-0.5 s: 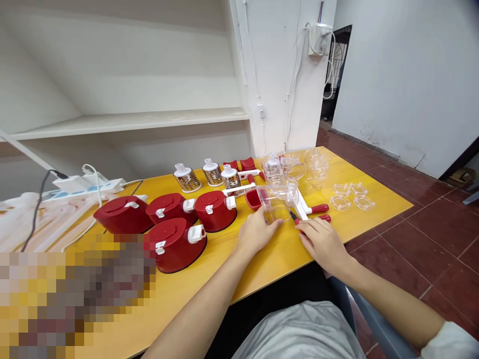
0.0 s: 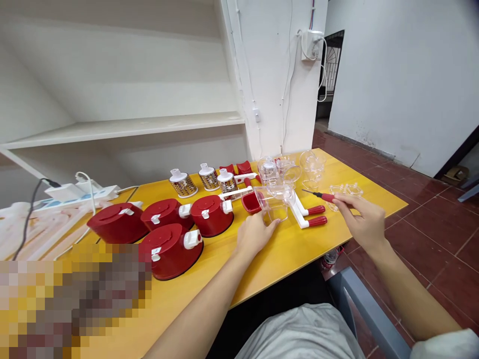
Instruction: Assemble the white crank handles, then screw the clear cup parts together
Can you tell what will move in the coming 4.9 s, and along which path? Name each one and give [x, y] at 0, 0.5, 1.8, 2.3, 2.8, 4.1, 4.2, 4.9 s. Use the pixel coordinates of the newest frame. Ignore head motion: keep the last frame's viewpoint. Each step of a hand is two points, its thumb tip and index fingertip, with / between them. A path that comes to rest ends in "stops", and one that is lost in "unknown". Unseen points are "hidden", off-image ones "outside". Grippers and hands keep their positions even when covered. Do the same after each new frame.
red and black screwdriver: [323, 196] [307, 188] stops
white crank cover strip: hidden hidden hidden hidden hidden [284, 199] [285, 198] [291, 218]
white crank arm with red grip: [237, 192] [237, 192] [237, 192] [237, 192] [237, 192] [240, 192] [236, 187] [179, 234]
right hand: [337, 203]/[332, 200] [312, 193]/[310, 196] [280, 258]/[266, 251] [281, 252]/[268, 242] [279, 242]/[264, 230] [297, 201]/[294, 196] [297, 200]/[294, 195] [298, 208]/[300, 197]

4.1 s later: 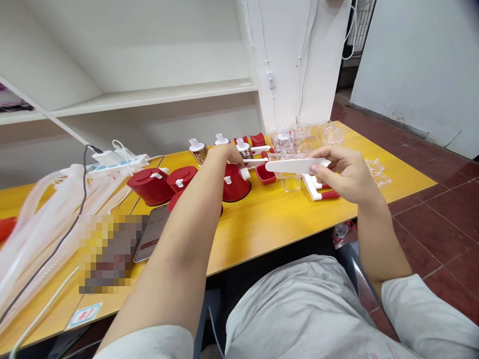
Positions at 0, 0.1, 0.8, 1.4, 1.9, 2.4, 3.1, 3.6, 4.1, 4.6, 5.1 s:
white crank cover strip: [296, 166] [298, 164] [303, 181] [292, 188] [288, 197] [295, 200] [295, 205] stops
white crank arm with red grip: [253, 162] [249, 156] [194, 179] [261, 204] [278, 199] [284, 200] [281, 205] stops
left hand: [250, 162]/[243, 158] [243, 160]/[237, 156] [144, 148]/[173, 160] [244, 178]/[254, 194] [280, 211]/[273, 194] [287, 220]/[276, 188] [286, 225]/[272, 196] stops
right hand: [310, 167]/[307, 163] [310, 166]/[307, 162] [311, 169]/[314, 161] [277, 200]/[270, 170] [278, 209]/[268, 190] [280, 216]/[270, 193] [278, 221]/[270, 198] [275, 222]/[275, 200] [277, 227]/[274, 202] stops

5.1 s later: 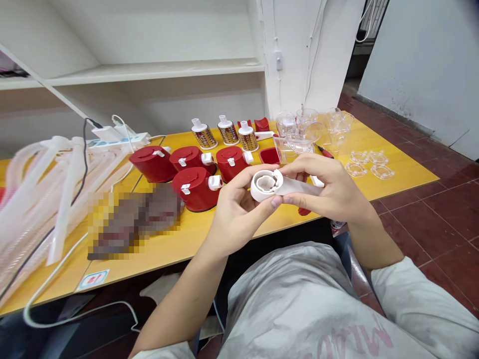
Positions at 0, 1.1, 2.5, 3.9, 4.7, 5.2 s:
white crank cover strip: [298, 186] [298, 186] [283, 186] [302, 198] [302, 207] [295, 217]
white crank arm with red grip: [285, 187] [286, 190] [271, 189] [287, 186] [290, 193] [287, 204]
left hand: [292, 205]/[278, 173] [297, 213]/[276, 180] [288, 194]/[276, 171] [278, 214]/[270, 179] [282, 218]/[278, 185] [284, 219]/[274, 204]
right hand: [279, 205]/[277, 180] [281, 205]/[273, 184] [274, 190]/[267, 187] [324, 187]/[310, 173] [307, 190]/[307, 183] unknown

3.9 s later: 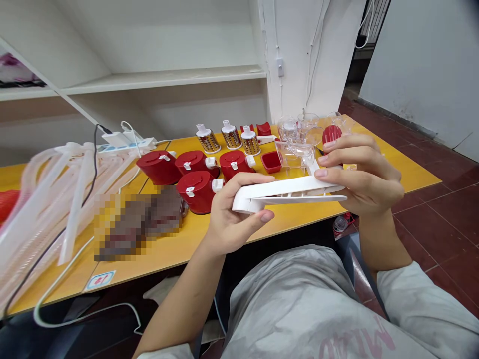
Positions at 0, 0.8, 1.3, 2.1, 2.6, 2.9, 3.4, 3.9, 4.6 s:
white crank cover strip: [303, 199] [303, 208] [296, 218] [294, 227] [292, 194] [286, 182] [286, 183] [268, 169] [270, 164]
white crank arm with red grip: [288, 188] [291, 195] [288, 206] [283, 213] [282, 183] [273, 172] [274, 173] [258, 167] [260, 168]
left hand: [280, 216]/[272, 181] [284, 220]/[280, 188] [285, 220]/[276, 206] [279, 223]/[286, 220] [271, 200]/[292, 201] [273, 196]/[289, 183] [279, 199]/[290, 183] [268, 180]/[276, 174] [272, 186]/[280, 171]
right hand: [324, 189]/[310, 175] [308, 192]/[308, 185] unknown

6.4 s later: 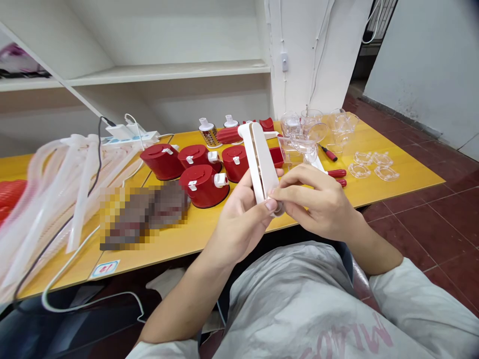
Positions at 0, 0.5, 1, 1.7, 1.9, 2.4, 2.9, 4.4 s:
white crank cover strip: [264, 161] [259, 161] [261, 164] [278, 173] [276, 174] [284, 183] [294, 198] [287, 211]
white crank arm with red grip: [254, 164] [248, 162] [249, 163] [269, 170] [269, 172] [275, 172] [290, 188] [287, 199]
left hand: [284, 198]/[280, 170] [293, 203]/[276, 175] [296, 201]/[276, 173] [301, 207]/[290, 175] [298, 202]/[291, 180] [293, 206]/[289, 198] [277, 211]/[273, 224] [285, 210]/[283, 207]
right hand: [282, 198]/[274, 205] [280, 200]/[267, 204] [284, 199]/[262, 204] [276, 196]/[282, 165] [273, 198]/[270, 172] [276, 209]/[267, 180] [277, 224]/[262, 194] [263, 224]/[253, 208]

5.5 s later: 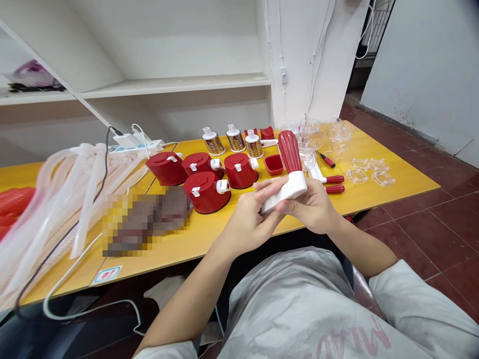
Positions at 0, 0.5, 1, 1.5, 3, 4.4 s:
white crank cover strip: [287, 199] [288, 201] [286, 192] [295, 192] [290, 186] [282, 191]
white crank arm with red grip: [287, 190] [288, 193] [283, 185] [288, 186] [287, 179] [284, 186]
left hand: [289, 206]/[294, 186] [296, 209]/[297, 191] [290, 200]/[291, 181] [299, 208]/[298, 181] [290, 195]/[288, 202] [260, 168]/[298, 204]
right hand: [278, 217]/[262, 199] [291, 202]/[270, 202] [286, 198]/[268, 191] [289, 184]/[274, 179] [279, 192]/[273, 177] [308, 181]/[301, 174]

